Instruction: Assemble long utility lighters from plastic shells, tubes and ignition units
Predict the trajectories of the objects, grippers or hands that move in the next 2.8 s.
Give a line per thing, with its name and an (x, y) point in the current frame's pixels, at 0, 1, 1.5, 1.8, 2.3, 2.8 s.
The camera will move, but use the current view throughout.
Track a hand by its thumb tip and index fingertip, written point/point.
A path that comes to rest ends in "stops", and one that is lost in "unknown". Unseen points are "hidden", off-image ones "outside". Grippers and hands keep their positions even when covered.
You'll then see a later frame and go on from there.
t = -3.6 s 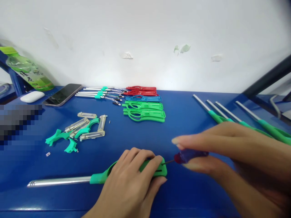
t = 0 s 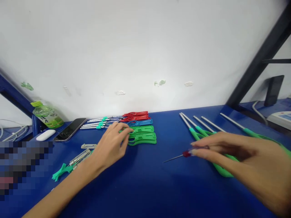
small screwdriver with red and purple handle: (187, 154) (171, 161) stops
green plastic shell half: (142, 137) (143, 148) (152, 157) (155, 170) (158, 172) (156, 207)
metal tube with teal collar and wires: (99, 127) (99, 127) (99, 127) (99, 128) (99, 126) (94, 144)
left hand: (128, 134)/(134, 132) (127, 139)/(129, 138) (110, 129)/(110, 124) (103, 130)/(103, 124) (103, 130)/(103, 124) (101, 148)/(104, 140)
right hand: (194, 156)/(198, 149) (163, 158)/(164, 132) (161, 161)/(156, 148) (163, 175)/(156, 158) (165, 179)/(155, 163) (169, 210)/(153, 191)

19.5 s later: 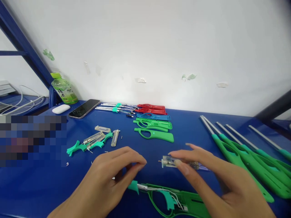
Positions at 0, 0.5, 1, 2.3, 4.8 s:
green plastic shell half: (180, 202) (180, 202) (180, 202) (180, 202) (192, 205)
metal tube with teal collar and wires: (134, 186) (134, 186) (134, 186) (134, 186) (133, 176)
teal plastic trigger: (169, 200) (169, 200) (169, 200) (169, 200) (175, 200)
clear plastic gas tank: (179, 163) (171, 168) (169, 174) (165, 178) hidden
tiny white connector piece: hidden (151, 167) (151, 180) (148, 188) hidden
left hand: (141, 163)/(149, 168) (149, 162)/(152, 169) (147, 168)/(122, 192) (134, 177)/(115, 213) (169, 183)/(181, 189)
right hand: (178, 164)/(172, 157) (170, 169)/(163, 159) (167, 170)/(161, 167) (165, 173)/(158, 174) unknown

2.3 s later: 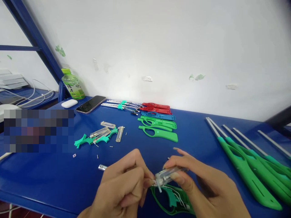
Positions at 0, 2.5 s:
green plastic shell half: (181, 200) (195, 203)
metal tube with teal collar and wires: (104, 168) (142, 169)
left hand: (139, 171)/(122, 202) (172, 180)/(184, 187)

